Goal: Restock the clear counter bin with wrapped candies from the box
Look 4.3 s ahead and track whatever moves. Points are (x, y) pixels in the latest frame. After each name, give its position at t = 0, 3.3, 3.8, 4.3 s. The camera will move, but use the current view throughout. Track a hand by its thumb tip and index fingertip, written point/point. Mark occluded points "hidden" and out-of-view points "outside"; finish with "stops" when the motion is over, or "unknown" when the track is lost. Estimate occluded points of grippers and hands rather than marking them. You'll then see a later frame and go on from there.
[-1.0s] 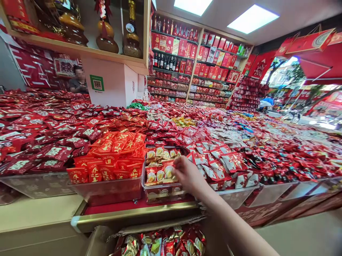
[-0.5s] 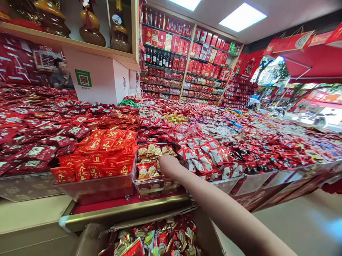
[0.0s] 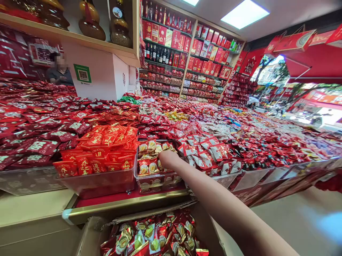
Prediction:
right hand: (163, 163)/(159, 161) (160, 144)/(159, 145) (163, 145)/(161, 145) (148, 240)/(148, 229)

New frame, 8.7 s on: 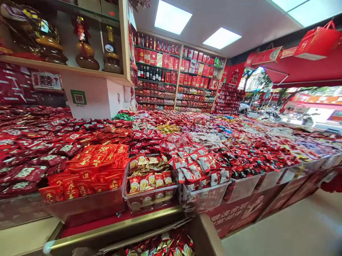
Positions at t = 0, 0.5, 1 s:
right hand: (189, 224)/(185, 220) (187, 221)/(189, 227) (166, 221)/(167, 230)

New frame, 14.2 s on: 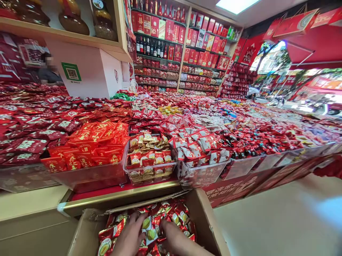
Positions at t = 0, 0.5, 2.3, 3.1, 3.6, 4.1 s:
red and gold wrapped candy: hidden (156, 224) hidden (137, 146) (151, 212) (152, 210)
left hand: (138, 236)/(147, 216) (160, 220)/(159, 211) unknown
right hand: (164, 251)/(159, 236) (164, 215)/(166, 212) (130, 157)/(138, 154) (135, 155)/(138, 154) (156, 206)/(160, 216) (160, 211)/(161, 217)

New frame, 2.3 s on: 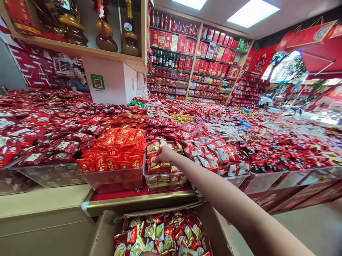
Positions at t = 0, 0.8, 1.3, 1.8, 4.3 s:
red and gold wrapped candy: hidden (157, 151) (173, 217) (174, 216) hidden
right hand: (150, 161)/(158, 158) (156, 159)/(158, 159) (178, 213)/(182, 223) (182, 218)/(182, 224) outside

